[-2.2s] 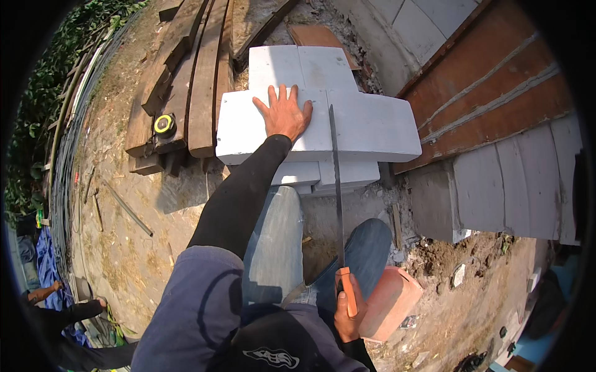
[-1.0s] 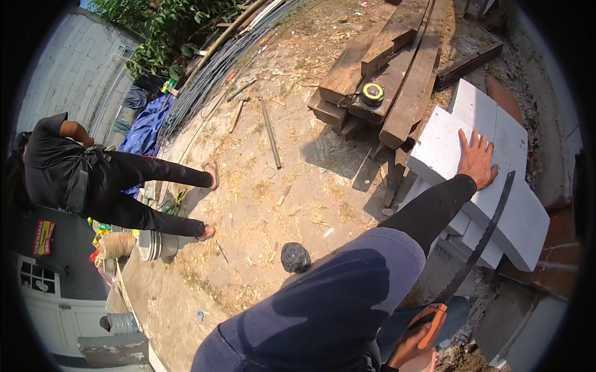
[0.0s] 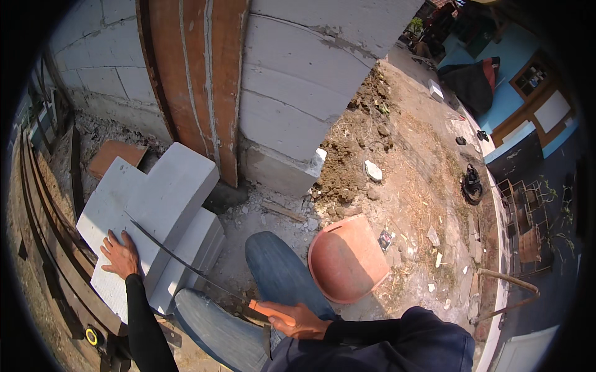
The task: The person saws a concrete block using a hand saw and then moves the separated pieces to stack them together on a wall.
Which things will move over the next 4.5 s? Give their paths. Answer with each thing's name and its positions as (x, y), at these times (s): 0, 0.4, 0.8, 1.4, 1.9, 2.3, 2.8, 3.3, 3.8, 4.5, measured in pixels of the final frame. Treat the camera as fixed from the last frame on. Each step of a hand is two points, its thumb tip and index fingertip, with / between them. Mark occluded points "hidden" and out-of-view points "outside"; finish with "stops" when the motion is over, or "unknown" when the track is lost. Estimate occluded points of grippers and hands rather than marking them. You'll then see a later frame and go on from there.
hand saw with orange handle: (205, 278) (191, 272) (178, 257) (195, 276) (180, 263) (192, 269) (193, 262) (177, 255) (162, 244) (201, 270)
white concrete block: (149, 228) (149, 225) (148, 222) (147, 232) (144, 233) (148, 241) (146, 236) (146, 229) stops
right hand: (255, 314)/(245, 296) (241, 315)/(229, 295) (217, 296)/(208, 279) (250, 308)/(241, 292) (241, 295)/(233, 281) (251, 294)/(243, 275) (247, 288)/(240, 274) (235, 288)/(227, 275) (220, 281)/(214, 267) (257, 304)/(250, 290)

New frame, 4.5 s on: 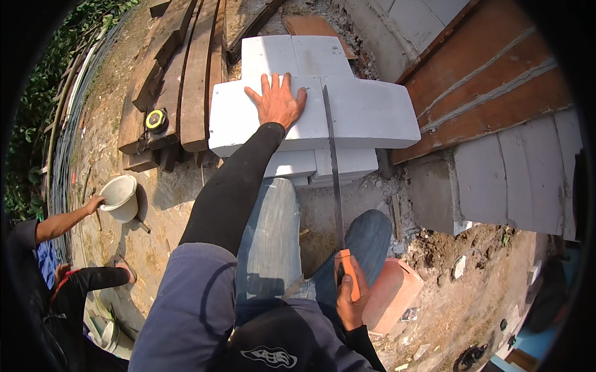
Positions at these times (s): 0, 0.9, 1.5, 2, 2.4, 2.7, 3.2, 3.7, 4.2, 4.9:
hand saw with orange handle: (337, 193) (336, 196) (336, 150) (338, 137) (337, 163) (337, 188) (340, 195) (339, 185) (336, 162) (340, 185)
right hand: (346, 265)/(350, 249) (346, 269)/(349, 255) (350, 229)/(353, 213) (348, 214)/(350, 199) (351, 239)/(353, 224) (349, 263)/(355, 245) (350, 271)/(354, 255) (352, 253)/(354, 238) (349, 241)/(352, 225) (352, 257)/(356, 240)

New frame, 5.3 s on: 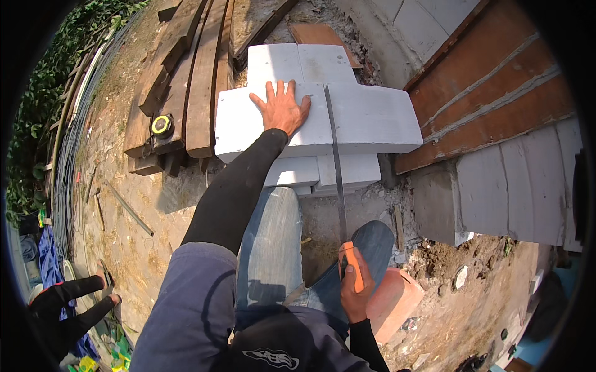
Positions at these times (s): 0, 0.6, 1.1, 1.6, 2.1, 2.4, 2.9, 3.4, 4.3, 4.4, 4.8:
hand saw with orange handle: (340, 188) (345, 151) (340, 149) (335, 164) (350, 182) (380, 183) (460, 277) (419, 299) (375, 269) (389, 247) (389, 247)
right hand: (349, 260)/(354, 244) (350, 230)/(353, 214) (352, 221)/(356, 205) (352, 237)/(356, 222) (352, 254)/(356, 238) (357, 249)/(361, 233) (401, 318)/(402, 322) (380, 332)/(374, 340) (357, 279)/(360, 280) (389, 231)/(392, 230) (398, 102)/(417, 104)

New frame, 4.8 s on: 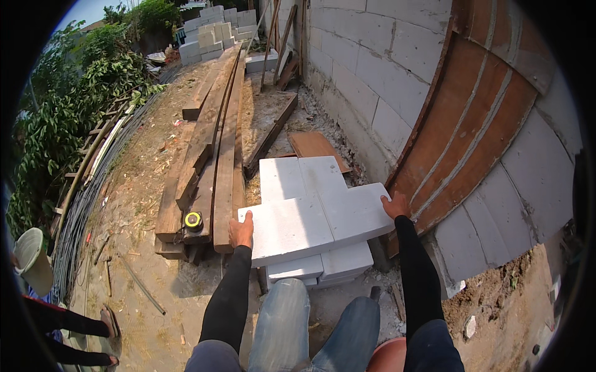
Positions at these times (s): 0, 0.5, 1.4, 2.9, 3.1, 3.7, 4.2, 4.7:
hand saw with orange handle: (375, 296) (375, 296) hidden (390, 333) (431, 317) (366, 274) (357, 282) (353, 291)
white concrete block: (319, 223) (321, 225) (333, 233) (329, 240) stops
left hand: (249, 213)/(237, 222) (250, 210)/(246, 229) (237, 219)/(238, 223) (317, 251)/(308, 210) (324, 252)/(315, 212) stops
right hand: (380, 196)/(397, 193) (385, 197)/(399, 203) (400, 248)/(415, 250) outside outside (372, 319)/(369, 322) (368, 342)/(367, 348) (364, 357)/(365, 364)

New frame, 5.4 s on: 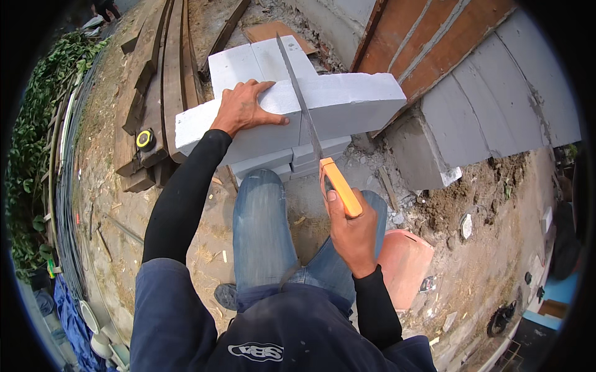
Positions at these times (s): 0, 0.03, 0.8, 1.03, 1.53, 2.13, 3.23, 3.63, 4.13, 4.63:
hand saw with orange handle: (311, 128) (308, 130) (315, 143) (303, 141) (302, 155) (303, 130) (376, 236) (371, 189) stops
white concrete block: (293, 112) (291, 111) (291, 107) (287, 107) (288, 106) (292, 103) (301, 110) (301, 122) (312, 144) (304, 148)
left hand: (286, 127)/(271, 86) (284, 125)/(268, 86) (285, 112)/(270, 78) (282, 108)/(267, 79) (282, 106)/(268, 77) (285, 105)/(270, 76) (272, 126)/(257, 86) (274, 145)/(259, 100) (285, 176)/(261, 127) (174, 152)/(206, 159)
right hand: (335, 214)/(341, 226) (334, 218)/(340, 229) (342, 233)/(348, 243) (344, 231)/(348, 241) (347, 250)/(351, 260) (340, 221)/(346, 231) (349, 279)/(353, 281) (388, 205)/(393, 207) (403, 108)/(404, 124) (415, 112)/(408, 129)

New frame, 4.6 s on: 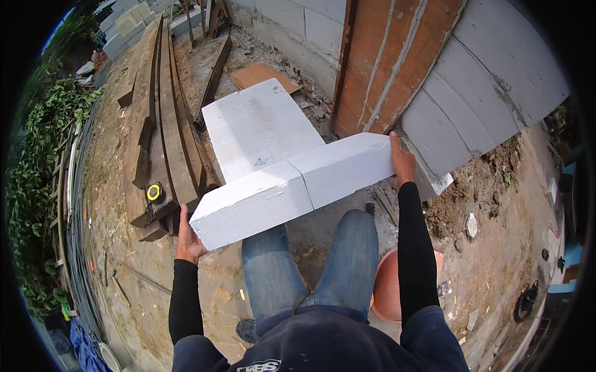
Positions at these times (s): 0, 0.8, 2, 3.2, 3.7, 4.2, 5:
hand saw with orange handle: (370, 212) (370, 212) (370, 212) (370, 212) (370, 212) (365, 251) (388, 255)
white concrete block: (300, 188) (293, 169) (289, 156) (286, 143) stops
left hand: (185, 204)/(214, 208) (207, 170)/(216, 173) (212, 142)/(218, 153) (180, 139)/(192, 138) (186, 176)/(184, 162) (215, 143)/(195, 122) (294, 158)/(274, 118)
right hand: (394, 134)/(393, 150) (389, 149)/(389, 155) (380, 152)/(379, 152) (380, 122)/(384, 131) (372, 141)/(380, 141) (349, 307)/(352, 301) (392, 306)/(393, 307)

